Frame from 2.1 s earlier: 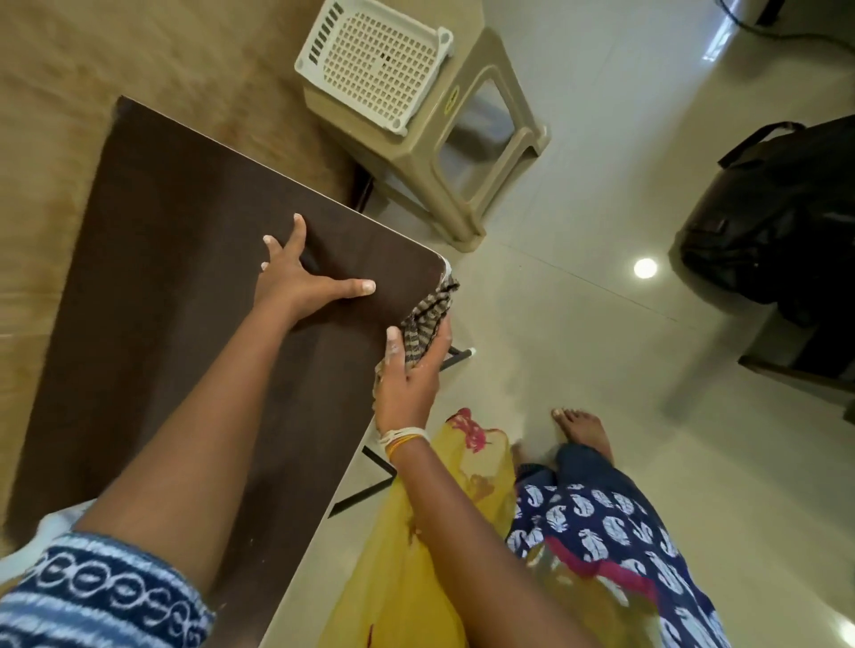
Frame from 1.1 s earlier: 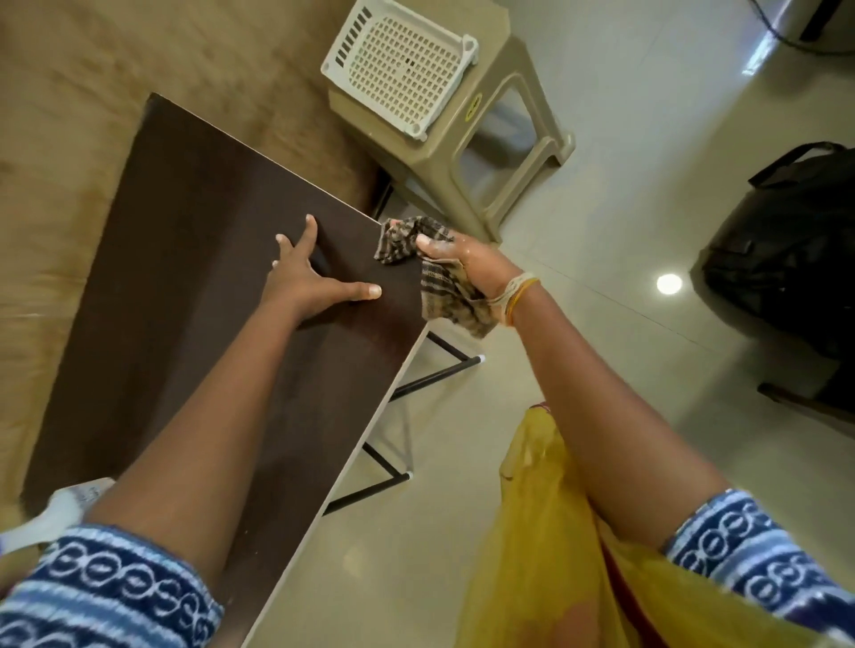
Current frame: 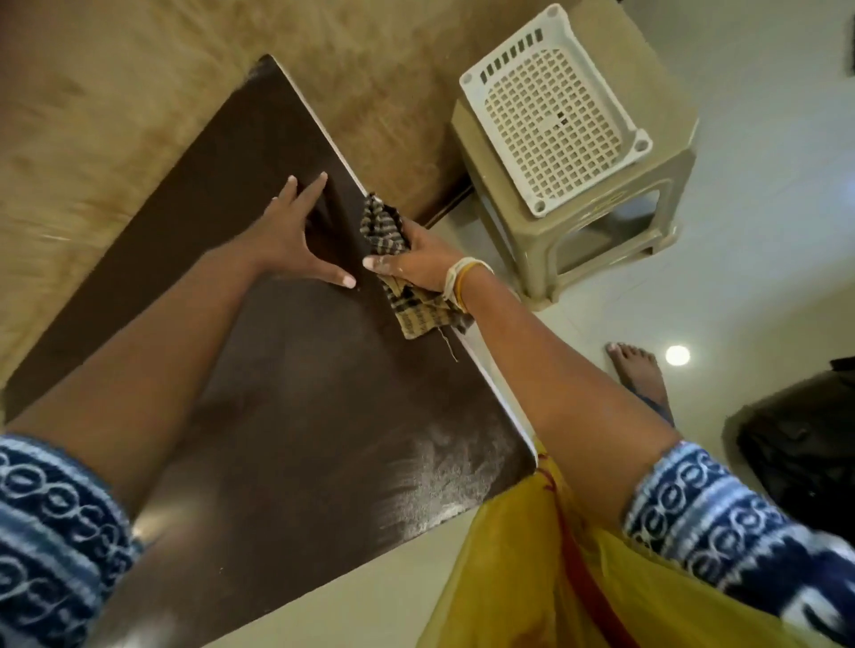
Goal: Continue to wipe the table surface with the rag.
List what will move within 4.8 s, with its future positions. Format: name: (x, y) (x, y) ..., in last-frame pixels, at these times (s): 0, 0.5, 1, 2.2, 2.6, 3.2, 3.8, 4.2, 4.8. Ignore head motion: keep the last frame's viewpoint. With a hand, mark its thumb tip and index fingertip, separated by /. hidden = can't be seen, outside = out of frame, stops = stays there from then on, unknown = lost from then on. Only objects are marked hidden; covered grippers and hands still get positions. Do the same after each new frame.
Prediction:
checkered brown rag: (403, 278) (328, 162) (279, 97) (263, 103) (274, 71) (278, 73) (267, 117) (317, 205) (395, 374)
left hand: (351, 279)/(317, 172) (335, 190)/(272, 114) (313, 213)/(263, 106) (316, 212)/(235, 140) (315, 212)/(233, 138) (315, 212)/(234, 139) (317, 231)/(245, 188) (351, 383)/(279, 318) (352, 513)/(284, 436)
right hand: (364, 258)/(377, 220) (295, 151)/(310, 130) (243, 74)/(255, 68) (277, 134)/(244, 118) (254, 78)/(271, 63) (254, 77)/(274, 66) (275, 166)/(239, 154) (324, 259)/(284, 239) (371, 423)/(332, 385)

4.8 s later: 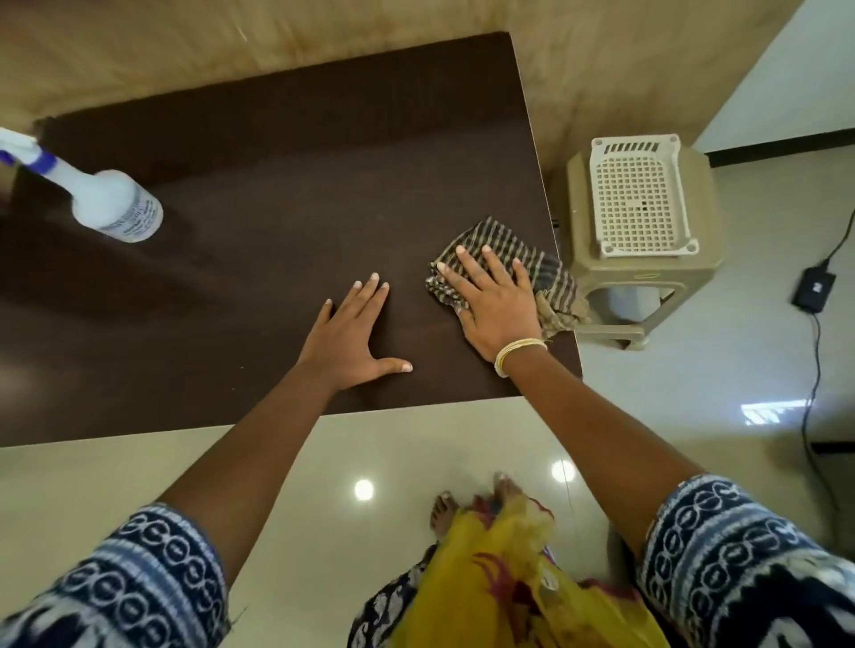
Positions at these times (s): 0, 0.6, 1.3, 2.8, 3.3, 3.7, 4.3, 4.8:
checkered brown rag: (505, 278) (483, 337) (258, 369) (27, 341) outside outside outside (38, 412)
left hand: (413, 362)/(384, 280) (359, 384)/(327, 311) (119, 442)/(86, 379) outside outside outside outside/(8, 450) outside
right hand: (459, 306)/(448, 262) (418, 331)/(433, 290) (202, 362)/(219, 323) outside outside outside outside (72, 460)/(87, 445)

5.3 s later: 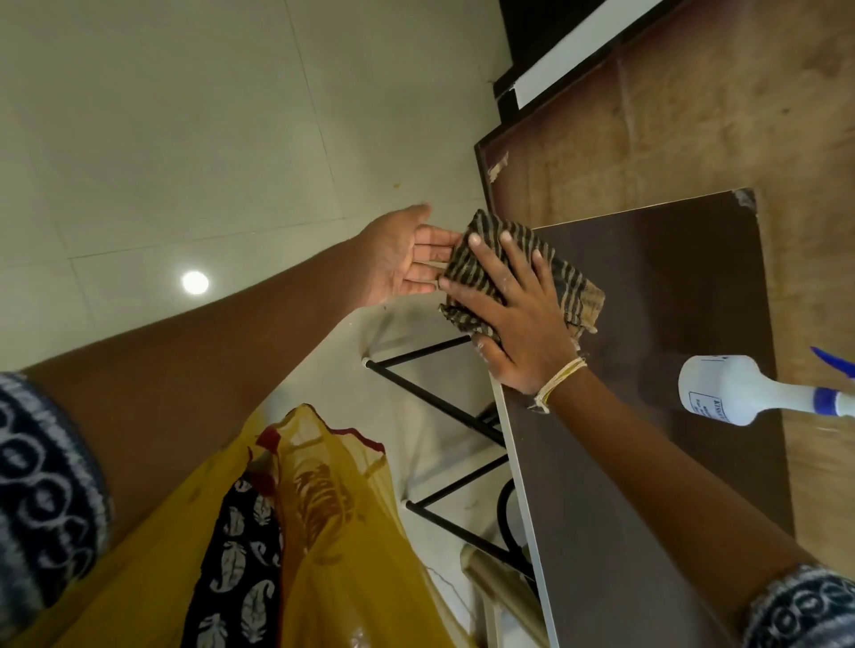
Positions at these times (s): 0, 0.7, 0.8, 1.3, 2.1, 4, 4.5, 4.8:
checkered brown rag: (521, 278) (530, 278) (544, 251) (627, 242) (724, 221) (754, 245) (737, 256) (763, 284)
left hand: (429, 212)/(463, 247) (466, 255)/(471, 245) (465, 249)/(469, 244) (504, 244)/(502, 239) (654, 199)/(634, 209) (674, 197)/(667, 208) (669, 196)/(635, 211) (666, 197)/(636, 210)
right hand: (471, 328)/(451, 281) (491, 310)/(475, 260) (504, 261)/(496, 222) (550, 206)/(555, 225) (679, 184)/(678, 204) (749, 203)/(771, 198) (728, 225)/(748, 225) (752, 254)/(767, 273)

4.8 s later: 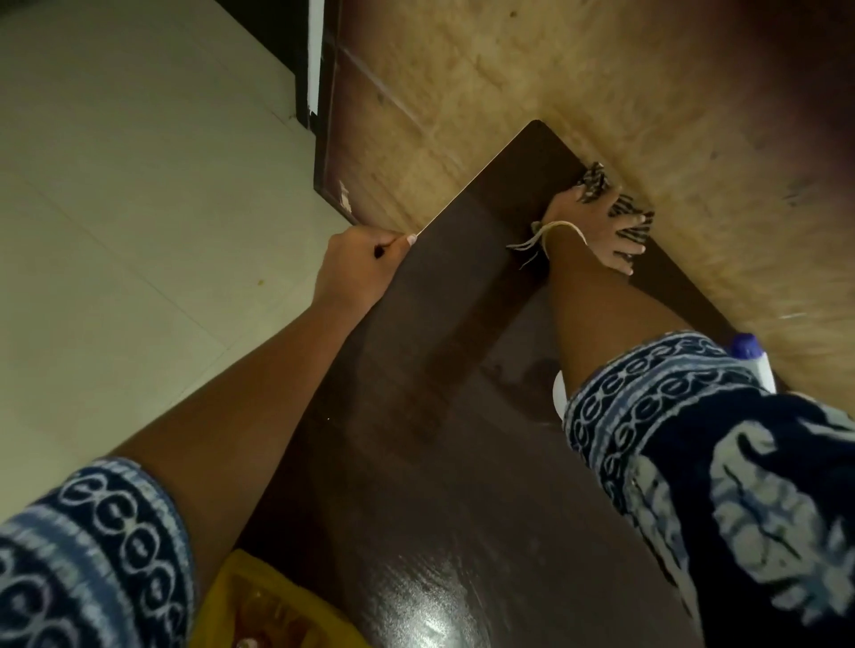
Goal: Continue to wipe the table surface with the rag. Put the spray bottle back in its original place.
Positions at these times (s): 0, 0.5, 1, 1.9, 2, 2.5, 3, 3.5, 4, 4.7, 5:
checkered brown rag: (615, 214) (450, 293) (312, 480) outside outside outside outside outside (484, 570) (479, 552) (479, 552)
white spray bottle with blue trigger: (745, 361) (745, 361) (745, 361) (745, 361) (745, 361) (745, 361) (745, 361) (745, 361) (745, 361) (699, 449) (687, 482)
left hand: (411, 232)/(403, 251) (304, 339)/(312, 360) (186, 474)/(210, 462) outside outside outside outside outside (472, 583)/(482, 500) (604, 441)/(609, 383) (605, 453)/(614, 389)
right hand: (580, 192)/(615, 195) (380, 296)/(401, 246) (230, 531)/(236, 463) outside outside outside outside outside (534, 635)/(533, 623) (647, 415)/(667, 377) (662, 433)/(659, 405)

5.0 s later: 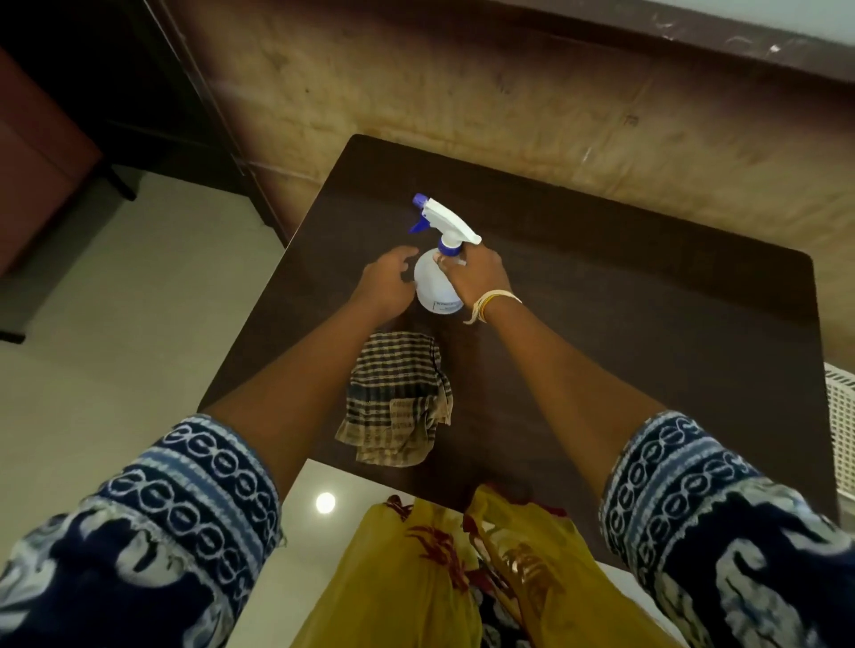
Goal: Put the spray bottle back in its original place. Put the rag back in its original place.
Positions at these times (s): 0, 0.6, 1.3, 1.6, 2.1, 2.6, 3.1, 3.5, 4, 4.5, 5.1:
checkered brown rag: (395, 397) (395, 397) (395, 397) (395, 397) (395, 397) (395, 397) (395, 397) (395, 397) (395, 397) (402, 397) (598, 377)
white spray bottle with blue trigger: (442, 267) (571, 352) outside outside outside outside outside stops
left hand: (413, 283)/(411, 249) (520, 349)/(521, 314) (795, 408)/(787, 372) outside (840, 361)/(833, 318) (824, 361)/(815, 325) outside (732, 368)/(723, 344) (472, 380)/(466, 358) (411, 381)/(365, 374) (599, 354)/(572, 335)
right hand: (439, 256)/(450, 246) (583, 330)/(586, 322) outside outside outside outside outside (765, 336)/(764, 317) (515, 354)/(508, 340) (419, 370)/(435, 365) (611, 366)/(591, 367)

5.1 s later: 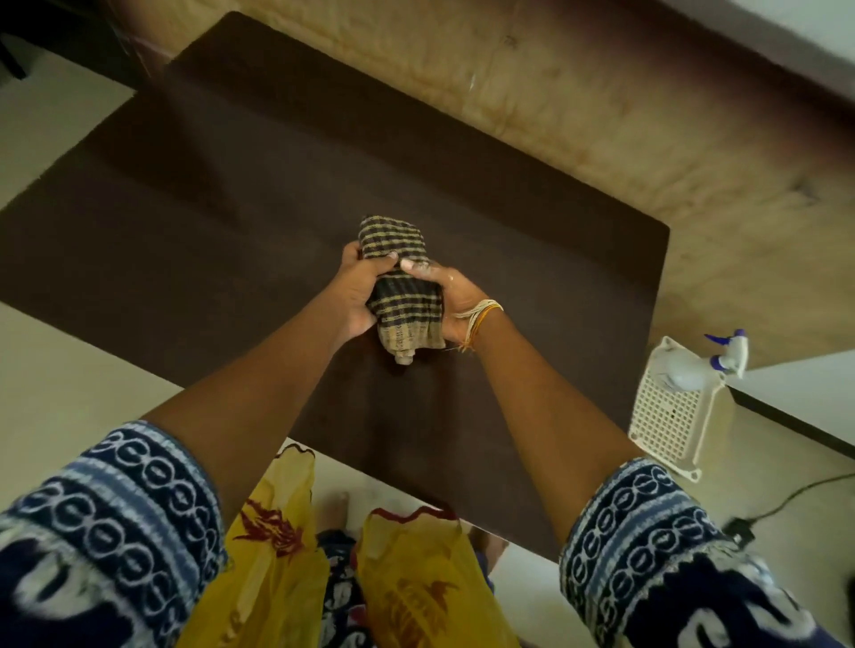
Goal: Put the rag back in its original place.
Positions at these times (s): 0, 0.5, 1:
checkered brown rag: (401, 287) (632, 340) (686, 393)
left hand: (407, 264)/(390, 245) (667, 324)/(635, 307) (702, 380)/(685, 355)
right hand: (412, 275)/(396, 276) (682, 369)/(659, 369) (737, 420)/(730, 409)

